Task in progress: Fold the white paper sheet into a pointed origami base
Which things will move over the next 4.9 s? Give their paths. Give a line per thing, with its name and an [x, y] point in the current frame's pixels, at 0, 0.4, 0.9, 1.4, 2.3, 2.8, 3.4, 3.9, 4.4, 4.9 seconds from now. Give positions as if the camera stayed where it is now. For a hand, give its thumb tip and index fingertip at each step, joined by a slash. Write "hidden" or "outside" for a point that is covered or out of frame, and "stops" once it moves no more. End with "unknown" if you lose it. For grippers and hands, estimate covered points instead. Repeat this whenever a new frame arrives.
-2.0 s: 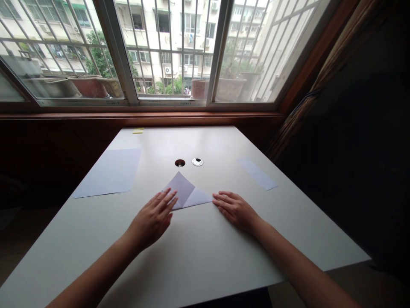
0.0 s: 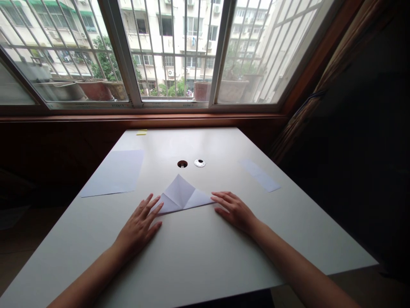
left hand: [159, 221]/[165, 203] [178, 209]/[182, 197] [177, 206]/[184, 200] [176, 203]/[182, 199] [176, 202]/[182, 195] [175, 204]/[181, 201] [178, 210]/[187, 208] [175, 208]/[183, 206] [168, 203]/[175, 200] [169, 204]/[175, 201]
right hand: [218, 208]/[211, 198] [193, 208]/[188, 198] [192, 205]/[189, 203] [192, 204]/[187, 200] [194, 200]/[191, 200] [193, 203]/[189, 203] [190, 211]/[184, 209] [197, 208]/[193, 208] [210, 200]/[206, 199] [207, 200]/[203, 196]

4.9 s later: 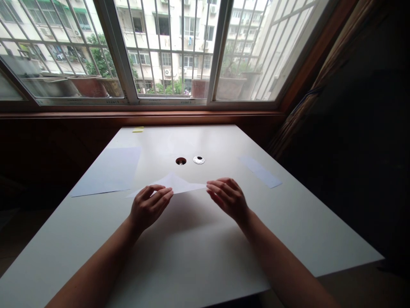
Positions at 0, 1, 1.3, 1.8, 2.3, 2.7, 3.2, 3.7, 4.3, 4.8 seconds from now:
white creased origami paper: [176, 185] [186, 184] [192, 180] [188, 181] [184, 186] [188, 185] stops
left hand: [168, 199]/[175, 194] [166, 198]/[171, 194] [152, 190]/[158, 188] [160, 196]/[165, 191] [164, 199]/[172, 196] [158, 194]/[165, 191] [152, 191]/[158, 187] [153, 191]/[158, 188] [156, 192]/[160, 189] [157, 195]/[163, 191]
right hand: [211, 193]/[207, 188] [203, 193]/[198, 190] [211, 189]/[206, 186] [204, 193]/[199, 190] [198, 198]/[192, 195] [203, 195]/[198, 192] [207, 192]/[203, 190] stops

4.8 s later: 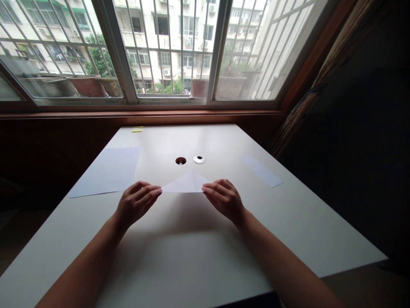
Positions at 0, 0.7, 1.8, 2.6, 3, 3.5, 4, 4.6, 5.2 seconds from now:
white creased origami paper: [192, 183] [189, 184] [188, 188] [187, 185] [187, 185] [186, 198] [183, 200] [187, 190] [185, 181]
left hand: [157, 196]/[164, 191] [156, 194]/[161, 190] [164, 201]/[167, 183] [162, 197]/[168, 189] [164, 201]/[169, 202] [162, 209]/[176, 200] [163, 215]/[177, 201] [159, 194]/[163, 188] [158, 197]/[159, 195]
right hand: [207, 194]/[202, 190] [205, 193]/[204, 179] [204, 199]/[205, 176] [206, 195]/[211, 171] [204, 199]/[200, 190] [207, 207]/[195, 197] [203, 219]/[188, 201] [207, 198]/[197, 193] [210, 193]/[210, 201]

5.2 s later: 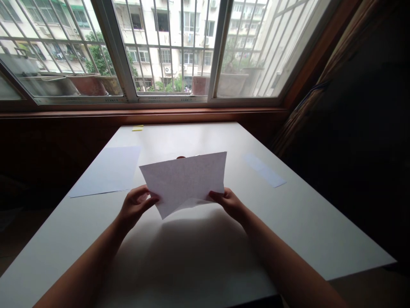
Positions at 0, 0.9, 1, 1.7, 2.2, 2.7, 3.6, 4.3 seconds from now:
white creased origami paper: [185, 181] [189, 191] [190, 191] [187, 202] [185, 205] [185, 206] [183, 206] [186, 210]
left hand: [156, 199]/[157, 196] [169, 194]/[170, 199] [168, 194]/[167, 202] [173, 209]/[177, 189] [175, 213]/[178, 191] [175, 216]/[179, 192] [177, 212]/[178, 186] [181, 222]/[183, 190]
right hand: [211, 194]/[211, 203] [211, 183]/[214, 171] [211, 184]/[213, 172] [206, 194]/[203, 182] [195, 214]/[190, 192] [195, 223]/[189, 193] [195, 216]/[192, 184] [195, 227]/[190, 186]

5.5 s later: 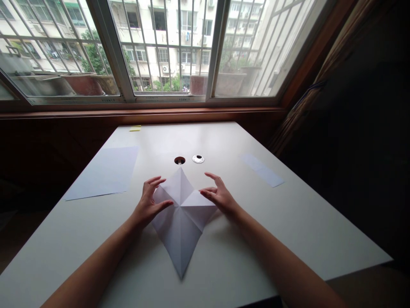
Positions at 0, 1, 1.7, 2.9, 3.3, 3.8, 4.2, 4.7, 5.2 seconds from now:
white creased origami paper: [180, 212] [181, 203] [188, 200] [190, 200] [192, 187] [190, 191] [184, 188] [184, 194] [185, 202]
left hand: [171, 202]/[166, 181] [162, 188]/[162, 181] [178, 211]/[174, 193] [181, 211]/[178, 182] [172, 197]/[166, 177] [163, 190]/[152, 172] [160, 189]/[155, 175] [163, 192]/[158, 177] [169, 198]/[168, 188]
right hand: [204, 192]/[206, 174] [202, 201]/[206, 172] [203, 197]/[207, 171] [204, 190]/[191, 188] [210, 184]/[198, 181] [204, 196]/[198, 185] [213, 186]/[226, 165] [204, 198]/[202, 185] [199, 204]/[196, 198]

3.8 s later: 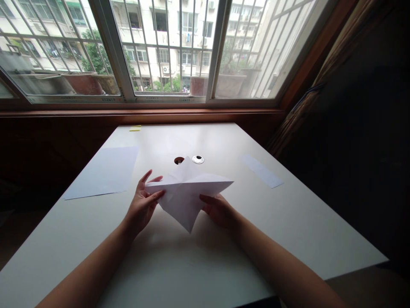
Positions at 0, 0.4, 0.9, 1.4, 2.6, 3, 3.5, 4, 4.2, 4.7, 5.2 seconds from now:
white creased origami paper: [188, 191] [182, 188] [183, 194] [183, 202] [185, 209] [185, 210] [188, 215] stops
left hand: [162, 190]/[151, 171] [159, 189]/[153, 174] [162, 191]/[157, 176] [168, 198]/[167, 188] [177, 208]/[179, 197] [179, 204]/[181, 199] [180, 205]/[182, 202] [182, 204]/[184, 202] [183, 205]/[185, 203] [182, 205]/[183, 205] [180, 204]/[184, 201]
right hand: [203, 196]/[196, 185] [211, 186]/[225, 165] [203, 198]/[201, 185] [198, 204]/[195, 198] [193, 207]/[192, 202] [189, 206]/[188, 204] [192, 204]/[189, 204] [193, 203]/[189, 204] [197, 202]/[191, 204] [195, 202]/[194, 204] [190, 202]/[188, 200]

